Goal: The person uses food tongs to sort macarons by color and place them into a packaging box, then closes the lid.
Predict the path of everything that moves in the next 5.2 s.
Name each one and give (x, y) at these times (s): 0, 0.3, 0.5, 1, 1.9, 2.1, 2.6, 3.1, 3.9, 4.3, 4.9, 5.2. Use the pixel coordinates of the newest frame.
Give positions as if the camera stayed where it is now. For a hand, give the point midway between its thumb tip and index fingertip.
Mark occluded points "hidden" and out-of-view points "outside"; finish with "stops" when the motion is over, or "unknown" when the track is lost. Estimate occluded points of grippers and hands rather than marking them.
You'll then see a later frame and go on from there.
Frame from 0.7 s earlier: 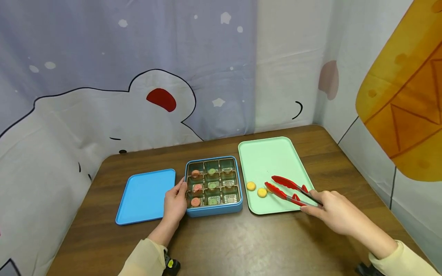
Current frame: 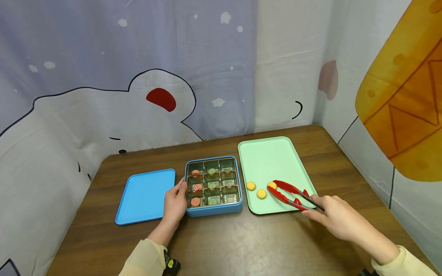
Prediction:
red food tongs: (300, 199) (300, 196) (298, 189) (269, 170) (254, 167) (259, 166) (273, 175) (287, 198) (289, 206) stops
yellow macaron: (272, 186) (273, 182) (271, 175) (241, 156) (225, 170) stops
right hand: (304, 211) (303, 208) (302, 200) (274, 183) (260, 178) (264, 179) (279, 188) (291, 210) (291, 216) stops

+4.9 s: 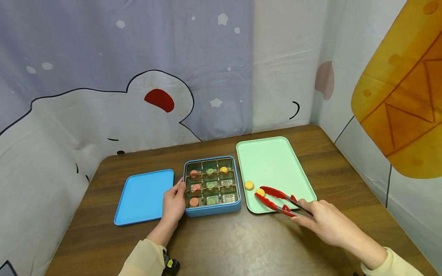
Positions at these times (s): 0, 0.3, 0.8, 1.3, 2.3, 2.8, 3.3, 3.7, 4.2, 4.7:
red food tongs: (288, 205) (289, 204) (289, 204) (292, 200) (265, 175) (252, 176) (252, 173) (271, 181) (275, 193) (278, 193)
yellow macaron: (260, 192) (262, 191) (265, 191) hidden hidden hidden (227, 183) stops
right hand: (291, 216) (292, 215) (294, 216) (293, 212) (268, 188) (254, 189) (258, 187) (276, 193) (279, 203) (282, 203)

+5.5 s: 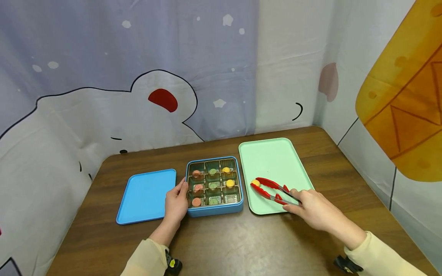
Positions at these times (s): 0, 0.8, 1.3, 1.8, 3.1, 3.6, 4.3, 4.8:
red food tongs: (281, 195) (283, 179) (271, 180) (271, 182) (281, 187) (269, 186) (260, 193) (269, 184)
yellow macaron: (256, 183) (255, 167) (246, 183) hidden (256, 177) (240, 174) (232, 198) (232, 198)
right hand: (285, 205) (287, 192) (275, 193) (276, 196) (285, 200) (273, 197) (265, 204) (273, 196)

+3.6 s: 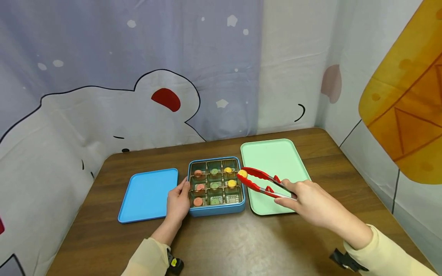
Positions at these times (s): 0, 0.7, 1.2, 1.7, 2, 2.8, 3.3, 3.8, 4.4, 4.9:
red food tongs: (272, 186) (263, 193) (273, 185) (292, 171) (317, 163) (342, 176) (341, 182) (343, 186) (341, 193) (341, 193)
yellow macaron: (242, 174) (234, 198) stops
left hand: (187, 178) (187, 178) (187, 178) (187, 178) (187, 178) (187, 178) (187, 178) (187, 178) (182, 176) (157, 177)
right hand: (275, 198) (267, 204) (275, 197) (295, 183) (316, 175) (341, 182) (341, 186) (341, 197) (339, 181) (319, 159)

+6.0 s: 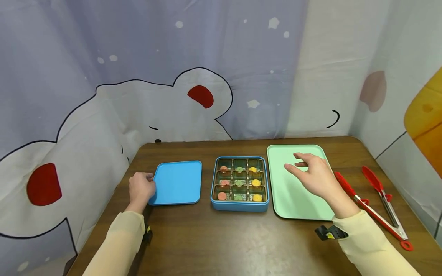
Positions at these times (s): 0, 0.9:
blue box lid: (176, 182) (191, 164)
left hand: (151, 178) (163, 158)
right hand: (286, 159) (249, 153)

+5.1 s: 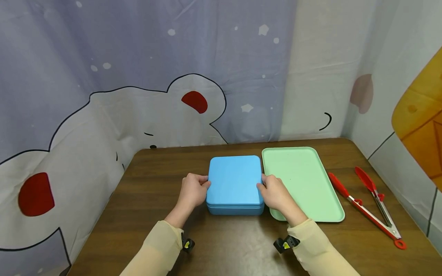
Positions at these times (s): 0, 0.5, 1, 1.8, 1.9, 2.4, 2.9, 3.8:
left hand: (208, 179) (208, 181) (209, 180) (214, 165) (220, 165) (223, 167) (225, 171) (228, 193)
right hand: (257, 178) (256, 179) (257, 188) (251, 167) (245, 166) (243, 169) (244, 172) (245, 194)

